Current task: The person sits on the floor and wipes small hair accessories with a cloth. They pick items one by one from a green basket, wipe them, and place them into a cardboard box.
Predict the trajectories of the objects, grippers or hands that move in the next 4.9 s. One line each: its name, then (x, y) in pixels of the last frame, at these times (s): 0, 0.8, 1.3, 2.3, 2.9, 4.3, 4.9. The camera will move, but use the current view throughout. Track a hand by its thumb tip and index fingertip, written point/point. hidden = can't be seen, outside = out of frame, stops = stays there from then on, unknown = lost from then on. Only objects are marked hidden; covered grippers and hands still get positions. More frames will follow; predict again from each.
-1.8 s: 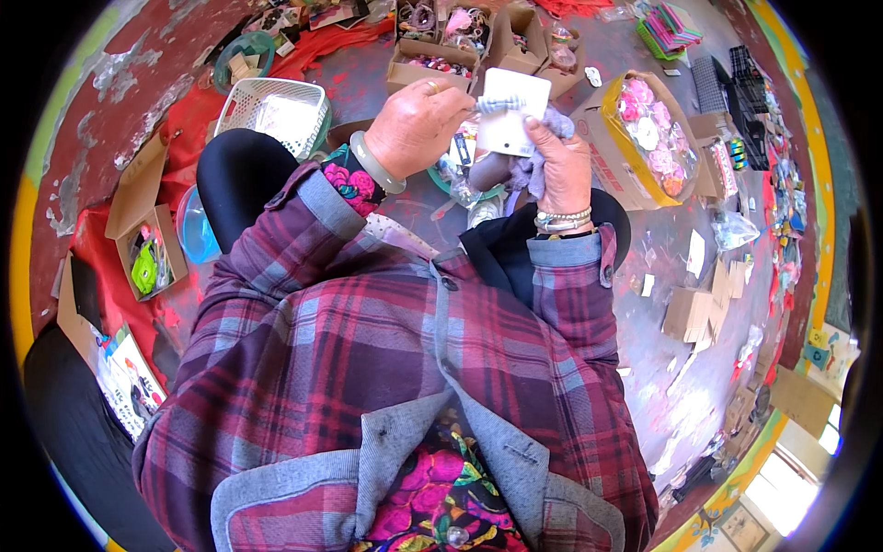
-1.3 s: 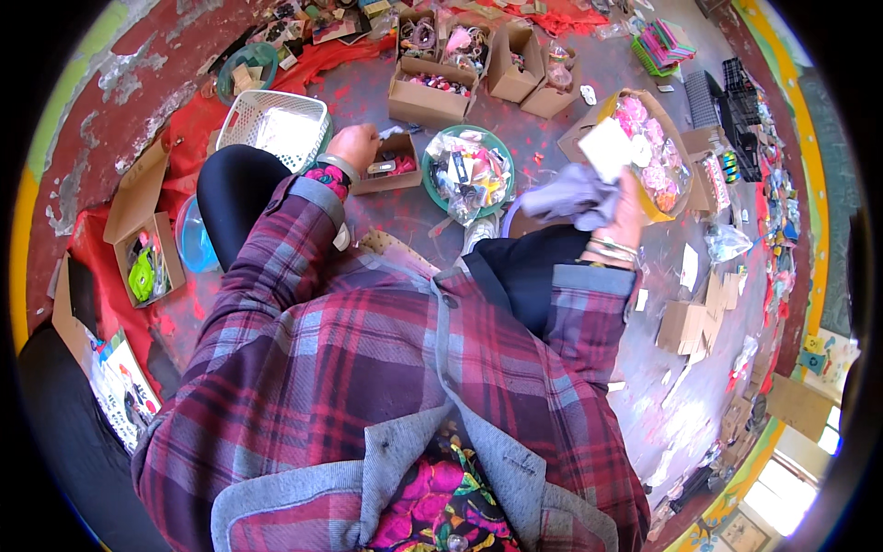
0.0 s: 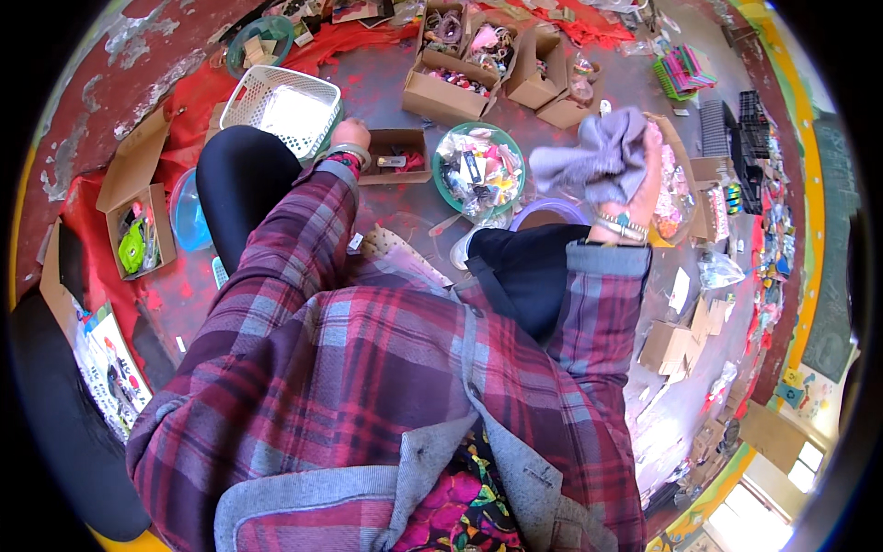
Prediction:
purple cloth: (596, 156) (619, 162) (607, 166) (499, 128) (407, 127) (618, 131) (664, 167)
black hair clip on white card: (470, 166) (477, 172) (482, 130) (453, 144) (440, 110) (425, 151) (381, 167)
left hand: (362, 121)/(361, 125) (469, 165)/(479, 155) (472, 135)/(473, 129) (424, 161)/(457, 124) (400, 132)/(418, 107) (427, 139)/(434, 134) (478, 167)/(472, 152)
right hand: (657, 138)/(637, 121) (676, 149)/(661, 131) (654, 148)/(634, 135) (506, 104)/(510, 110) (405, 153)/(399, 130) (657, 153)/(648, 131) (718, 180)/(705, 139)

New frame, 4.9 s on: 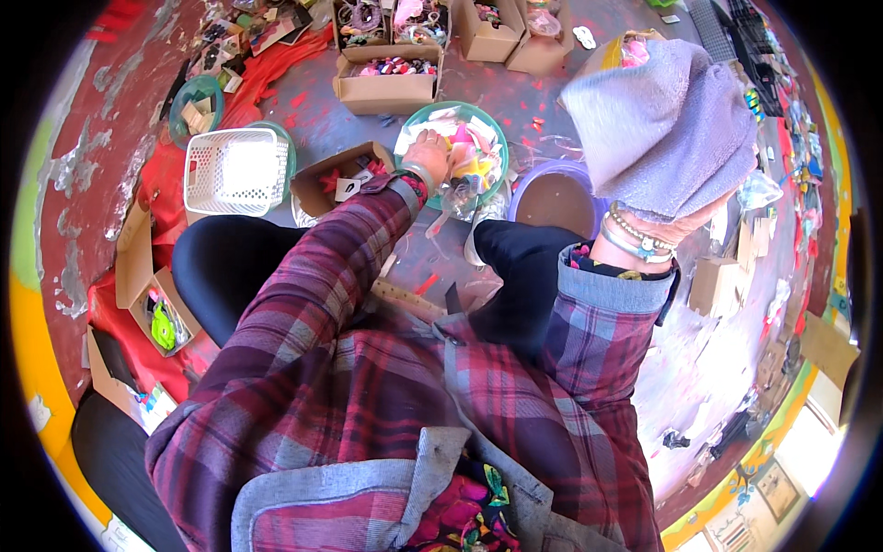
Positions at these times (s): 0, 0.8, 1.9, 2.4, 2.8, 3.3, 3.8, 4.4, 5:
purple cloth: (662, 127) (621, 116) (555, 120) (388, 122) (590, 118) (586, 127) (566, 125) (420, 166) (323, 228)
pink hair accessory with yellow label: (439, 138) (437, 126) (366, 135) (419, 181) (443, 203) (448, 182) (442, 166) (377, 212) (341, 209)
left hand: (450, 155)/(440, 139) (427, 125)/(433, 117) (358, 148)/(361, 109) (405, 154)/(427, 132) (397, 137)/(404, 124) (449, 190)/(436, 167) (448, 171)/(448, 158) (395, 217)/(398, 178) (351, 265)/(364, 217)
right hand: (748, 139)/(715, 70) (714, 115)/(666, 54) (639, 93)/(583, 48) (391, 139)/(392, 111) (638, 83)/(613, 58) (639, 98)/(615, 66) (618, 87)/(591, 62) (419, 172)/(410, 140) (351, 246)/(332, 231)

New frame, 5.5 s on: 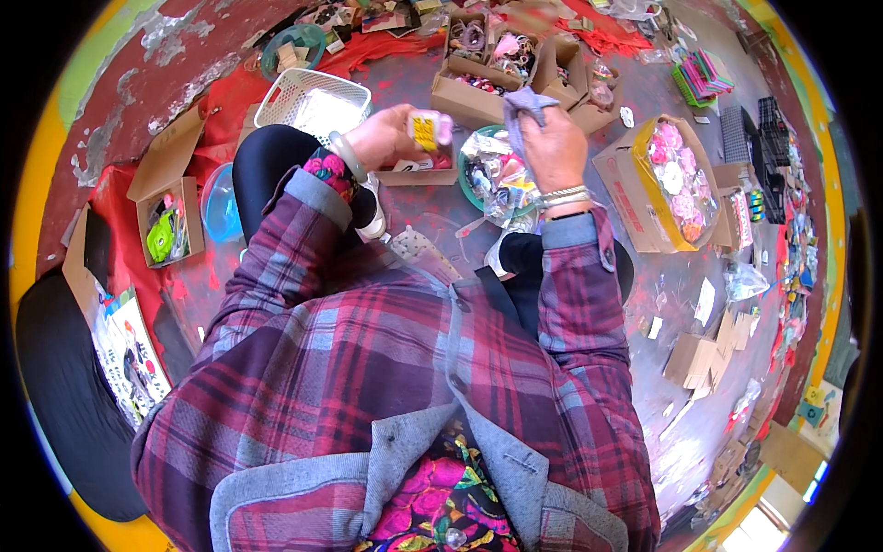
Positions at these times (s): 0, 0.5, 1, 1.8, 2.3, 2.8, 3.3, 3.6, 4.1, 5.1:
purple cloth: (524, 110) (531, 115) (623, 131) (649, 157) (637, 149) (584, 114) (524, 108) (520, 129) (562, 147) (580, 146)
pink hair accessory with yellow label: (429, 130) (415, 152) (413, 163) stops
black claw hair clip: hidden hidden hidden hidden (497, 163) (519, 111) (512, 130) (508, 142) (437, 114) hidden
left hand: (423, 151)/(432, 126) (403, 142)/(403, 128) (412, 131)/(412, 125) (498, 206)/(503, 186) (493, 165)/(496, 155) (502, 117)/(509, 94) (505, 143)/(510, 126) (499, 149)/(500, 136) (418, 106)/(453, 91) (378, 139)/(381, 140)
right hand: (525, 116)/(526, 106) (536, 116)/(539, 104) (653, 114)/(641, 106) (688, 145)/(674, 127) (675, 135)/(660, 119) (600, 112)/(587, 104) (525, 104)/(524, 114) (529, 106)/(527, 118) (585, 108)/(566, 107) (610, 110)/(591, 102)

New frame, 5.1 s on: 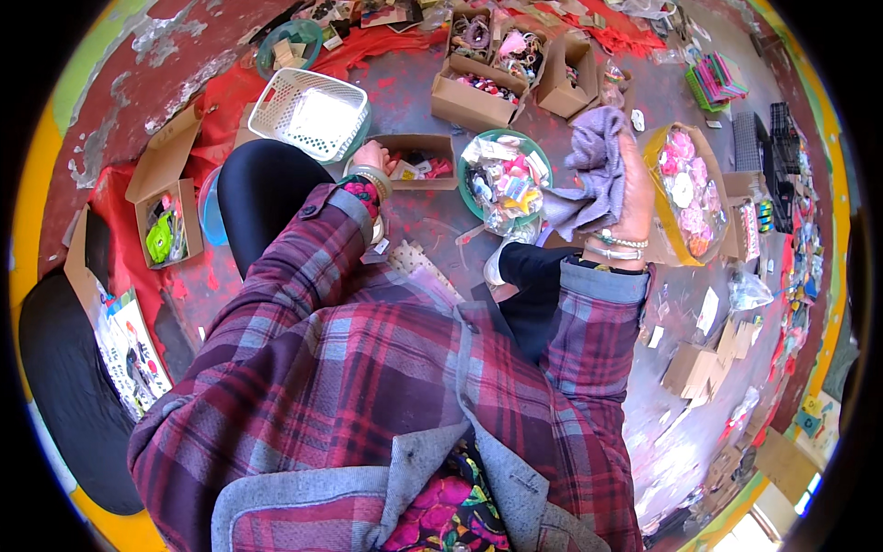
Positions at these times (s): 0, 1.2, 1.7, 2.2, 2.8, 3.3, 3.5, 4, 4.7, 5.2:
purple cloth: (590, 168) (647, 181) (635, 183) (607, 166) (512, 119) (532, 142) (542, 149) (520, 140) (652, 182) (632, 177)
card of pastel snap clips: hidden (511, 185) (536, 140) (511, 109) (472, 86) (443, 71) (398, 102) hidden hidden hidden
left hand: (377, 142)/(381, 144) (502, 183)/(502, 167) (508, 133)/(516, 124) (484, 125)/(494, 117) (489, 136)/(508, 131) (413, 78)/(432, 75) (386, 104)/(393, 106) (404, 148)/(406, 147) (484, 211)/(490, 201) (478, 227)/(501, 214)
right hand: (626, 132)/(605, 119) (691, 167)/(673, 145) (678, 162)/(657, 141) (652, 141)/(632, 116) (506, 154)/(509, 119) (542, 158)/(546, 148) (553, 155)/(558, 147) (532, 148)/(535, 137) (682, 169)/(674, 148) (666, 155)/(656, 140)

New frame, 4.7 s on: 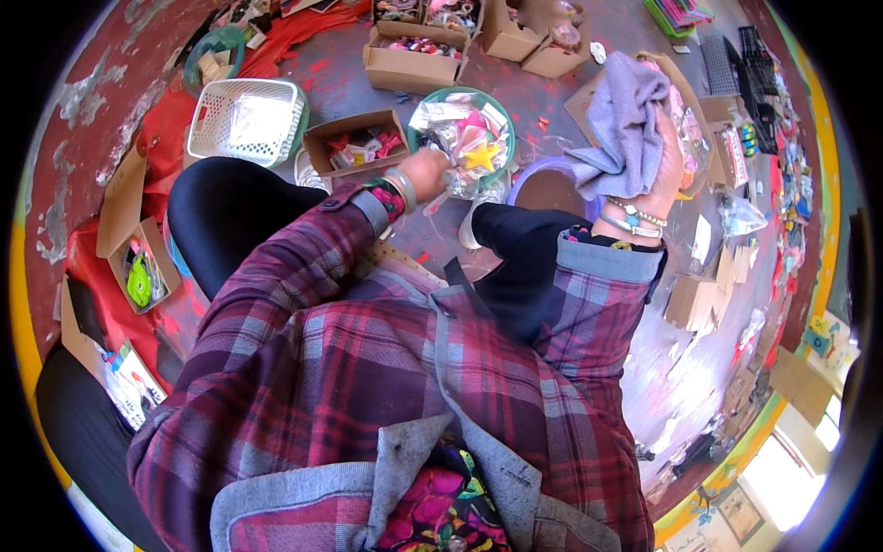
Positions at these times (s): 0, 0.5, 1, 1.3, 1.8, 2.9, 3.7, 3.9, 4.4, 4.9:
purple cloth: (624, 127) (599, 126) (588, 122) (588, 121) (521, 75) (479, 135) (453, 80) (381, 128) (450, 110) (444, 116)
small pale accessory in clear bag: hidden (466, 179) (469, 150) (480, 123) (436, 84) (401, 76) (396, 115) (352, 99) (339, 126) hidden
left hand: (443, 181)/(448, 168) (443, 196)/(465, 176) (456, 171)/(453, 169) (460, 120)/(452, 119) (417, 101)/(424, 79) (368, 86)/(376, 57) (370, 95)/(360, 95) (354, 83)/(344, 89) (319, 125)/(323, 122) (329, 136)/(332, 134)
right hand: (657, 110)/(645, 85) (637, 96)/(622, 79) (626, 89)/(611, 74) (620, 88)/(605, 70) (518, 90)/(517, 77) (484, 124)/(462, 103) (464, 130)/(447, 103) (417, 157)/(379, 140) (486, 129)/(467, 101) (485, 130)/(464, 102)

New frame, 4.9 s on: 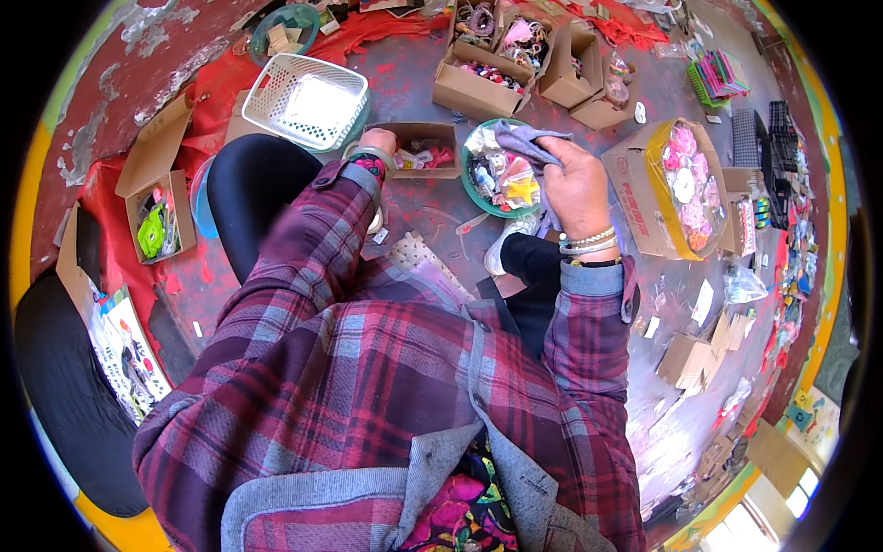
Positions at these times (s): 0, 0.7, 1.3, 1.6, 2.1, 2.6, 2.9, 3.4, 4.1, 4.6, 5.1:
purple cloth: (526, 142) (676, 187) (668, 184) (665, 182) (657, 160) (539, 106) (557, 106) (590, 156) (596, 151) (531, 116) (568, 125)
yellow star clip in clear bag: (521, 189) (521, 189) (529, 196) (537, 190) (550, 129) (544, 150) (540, 166) (481, 110) (473, 120) (433, 111) (406, 106)
left hand: (388, 136)/(391, 136) (507, 188)/(503, 180) (526, 196)/(522, 183) (527, 192)/(527, 183) (541, 125)/(558, 114) (525, 165)/(540, 135) (534, 148)/(551, 128) (457, 96)/(484, 87) (454, 94)/(483, 89) (485, 122)/(498, 101) (399, 90)/(393, 86)
right hand: (557, 163)/(545, 135) (691, 190)/(687, 171) (692, 186)/(682, 162) (687, 187)/(677, 168) (682, 167)/(676, 144) (527, 126)/(531, 104) (569, 118)/(568, 120) (621, 133)/(605, 128) (628, 137)/(608, 125) (531, 155)/(524, 130) (581, 138)/(580, 125)

